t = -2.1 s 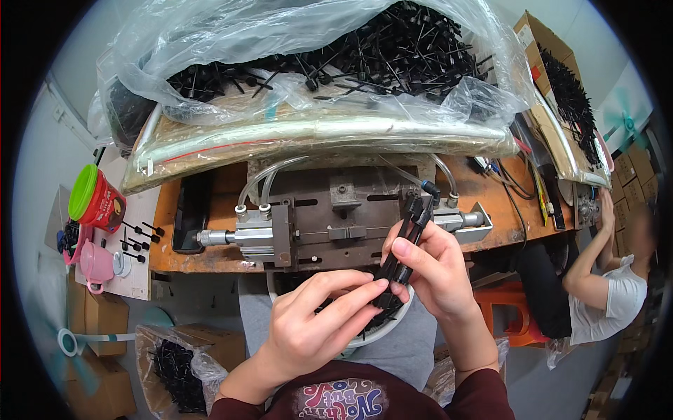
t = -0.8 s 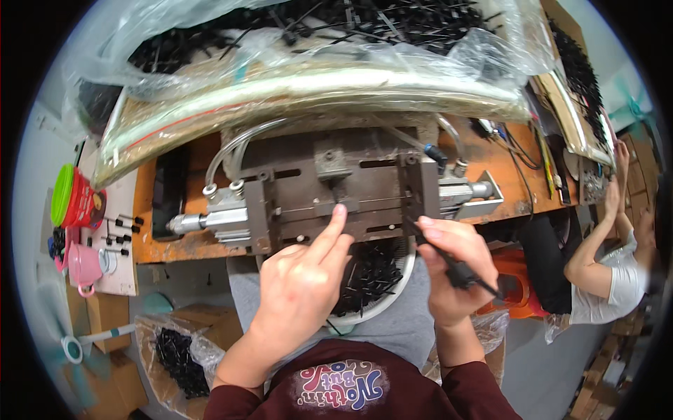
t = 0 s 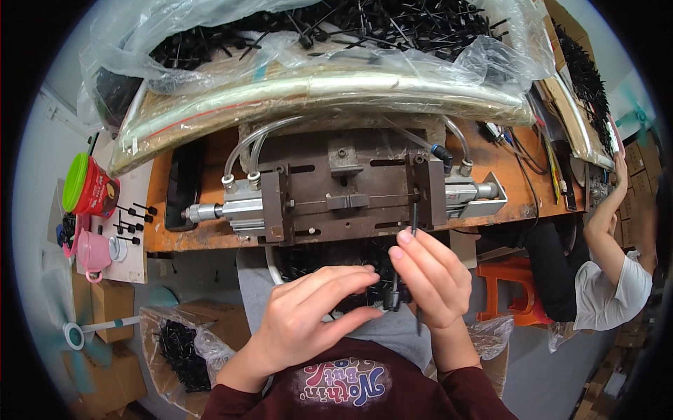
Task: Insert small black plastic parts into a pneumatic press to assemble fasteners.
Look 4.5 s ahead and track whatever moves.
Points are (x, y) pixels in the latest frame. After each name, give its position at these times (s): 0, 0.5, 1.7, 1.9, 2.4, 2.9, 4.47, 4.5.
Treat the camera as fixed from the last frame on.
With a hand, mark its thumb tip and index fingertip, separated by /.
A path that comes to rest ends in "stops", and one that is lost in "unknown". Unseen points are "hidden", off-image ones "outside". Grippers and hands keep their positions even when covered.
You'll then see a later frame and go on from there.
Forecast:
bunch of black plastic pins: (404, 275) (386, 282) (424, 271) (408, 260) (421, 284) (411, 268) (355, 192) (351, 191)
black plastic pin: hidden hidden (348, 192) (351, 210) hidden hidden hidden hidden
black plastic pin: hidden hidden hidden hidden (342, 212) (343, 193) hidden hidden
left hand: (374, 313)/(373, 278) (374, 313)/(381, 284) (351, 257)/(351, 237) (386, 303)/(373, 265) (351, 269)/(352, 248) (347, 254)/(346, 236) (360, 256)/(356, 240) (360, 255)/(356, 238)
right hand: (399, 265)/(397, 249) (377, 260)/(375, 245) (402, 264)/(419, 253) (400, 270)/(401, 253) (394, 275)/(396, 238) (377, 276)/(386, 243) (389, 29)/(383, 17) (383, 22)/(376, 9)

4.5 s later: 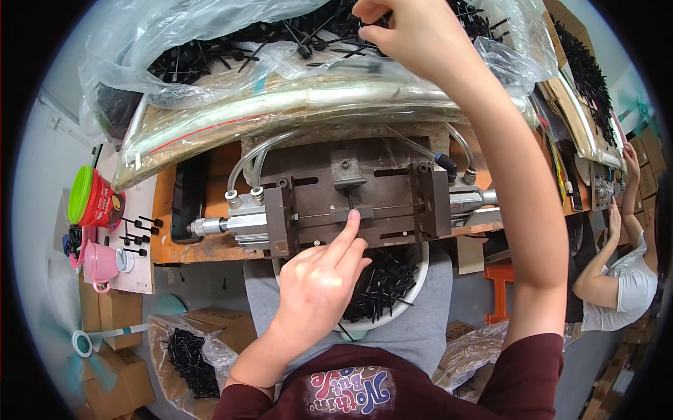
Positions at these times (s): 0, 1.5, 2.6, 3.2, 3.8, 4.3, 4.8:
bunch of black plastic pins: hidden (353, 234) (303, 253) (341, 247) (277, 256) (301, 250) (315, 238)
black plastic pin: hidden hidden hidden hidden hidden (355, 251) (351, 203)
left hand: (362, 263)/(357, 247) (353, 258)/(363, 232) (278, 258)/(323, 262) (322, 262)/(360, 250) (291, 269)/(316, 271) (319, 262)/(334, 235) (316, 290)/(304, 221)
right hand: (375, 27)/(367, 14) (379, 258)/(389, 215) (367, 259)/(359, 242) (352, 304)/(349, 287) (366, 261)/(361, 247) (364, 298)/(361, 281) (367, 263)/(360, 246)

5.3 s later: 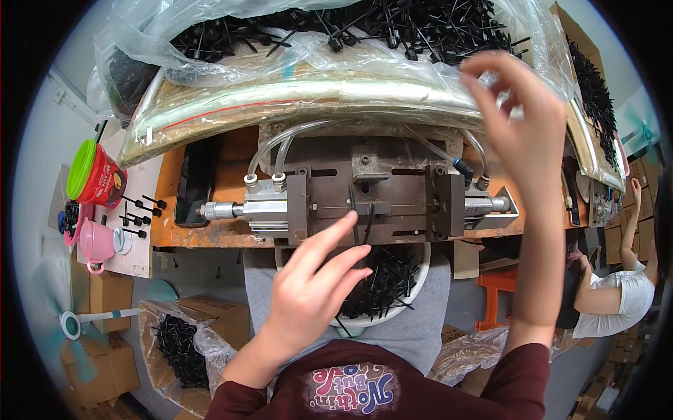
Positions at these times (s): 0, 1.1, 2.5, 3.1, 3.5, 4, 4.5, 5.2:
bunch of black plastic pins: (353, 212) (374, 196) hidden hidden hidden hidden hidden hidden
bunch of black plastic pins: hidden (423, 54) (407, 118) (403, 218) (398, 250) (442, 269) (438, 277) (439, 270)
black plastic pin: hidden hidden hidden hidden hidden (371, 219) (374, 200) (391, 240)
left hand: (361, 274)/(362, 249) (380, 264)/(375, 250) (340, 258)/(306, 172) (324, 242)/(315, 203) (373, 270)/(369, 242) (367, 266)/(370, 250) (376, 259)/(375, 244) (381, 299)/(391, 278)
right hand: (469, 81)/(470, 71) (439, 56)/(418, 17) (399, 155)/(404, 162) (411, 233)/(397, 232) (399, 249)/(384, 239) (444, 258)/(435, 249) (440, 268)/(431, 260) (445, 253)/(429, 255)

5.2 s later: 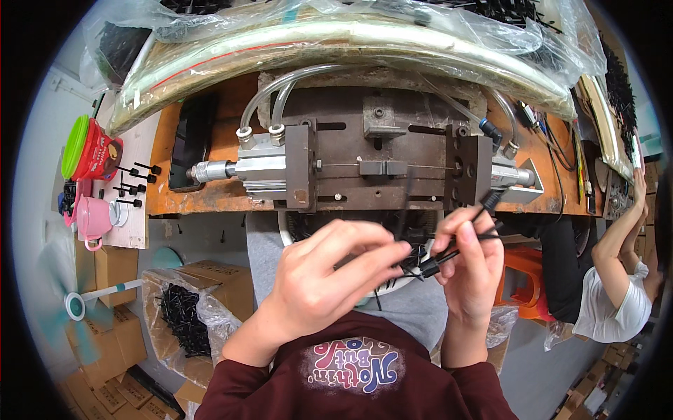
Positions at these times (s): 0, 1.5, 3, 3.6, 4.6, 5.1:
bunch of black plastic pins: (457, 244) (496, 229) (511, 234) (406, 182) hidden hidden
black plastic pin: hidden hidden (384, 158) (388, 217) hidden hidden
left hand: (391, 272)/(403, 250) (383, 252)/(387, 229) (387, 226)/(386, 207) (376, 277)/(378, 257) (330, 299)/(341, 267) (364, 269)/(366, 228)
right hand: (465, 224)/(447, 224) (499, 229)/(492, 215) (553, 279)/(515, 201) (403, 232)/(409, 216) (402, 290)/(394, 273) (371, 270)/(357, 239)

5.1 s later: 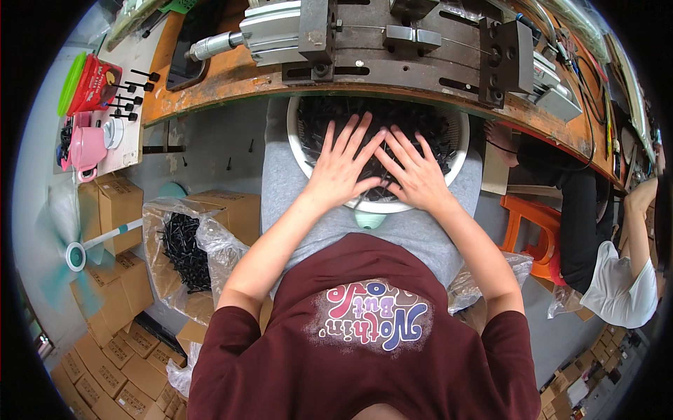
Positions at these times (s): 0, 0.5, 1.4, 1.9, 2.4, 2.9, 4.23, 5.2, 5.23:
white round basket of black parts: (376, 147) (376, 147) (371, 149) (365, 143) (362, 136) (369, 131) (374, 132) (369, 145) (370, 144)
left hand: (380, 183)/(385, 134) (375, 140)/(370, 97) (278, 109)/(276, 99) (272, 128)/(274, 124) (278, 95)/(272, 86) (271, 114)/(273, 110) (267, 115)/(266, 112) (271, 132)/(264, 124) (270, 134)/(262, 125)
right hand: (388, 186)/(374, 147) (380, 161)/(383, 116) (439, 172)/(446, 185) (454, 138)/(458, 142) (434, 160)/(441, 171) (435, 156)/(445, 162) (434, 157)/(448, 156) (437, 166)/(451, 171) (438, 168)/(452, 173)

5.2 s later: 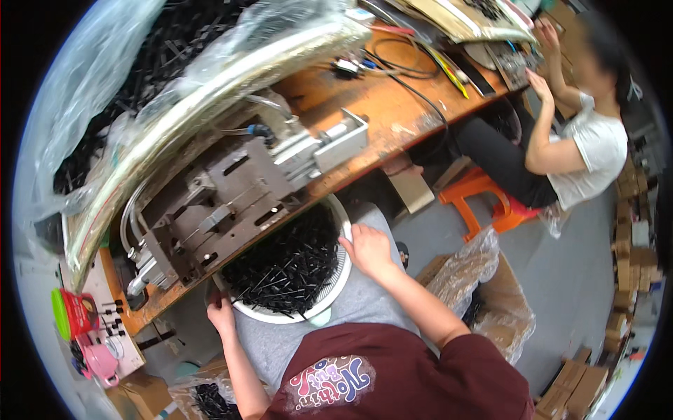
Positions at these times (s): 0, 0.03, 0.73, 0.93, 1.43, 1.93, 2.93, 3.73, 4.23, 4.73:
white round basket of black parts: (284, 262) (283, 262) (268, 273) stops
bunch of black plastic pins: hidden hidden hidden hidden hidden hidden hidden (184, 52) (188, 27) (171, 33)
left hand: (220, 292)/(213, 288) (220, 294)/(211, 290) (293, 314)/(287, 302) (293, 316)/(288, 305) (285, 320)/(280, 311) (184, 348)/(172, 345) (256, 318)/(234, 308) (270, 318)/(239, 306) (218, 290)/(187, 274) (186, 160)/(138, 135)
right hand: (340, 241)/(353, 234) (339, 242)/(354, 236) outside outside outside outside (201, 58)/(185, 51) (192, 60)/(182, 49) (185, 9)/(187, 14) (175, 20)/(175, 25)

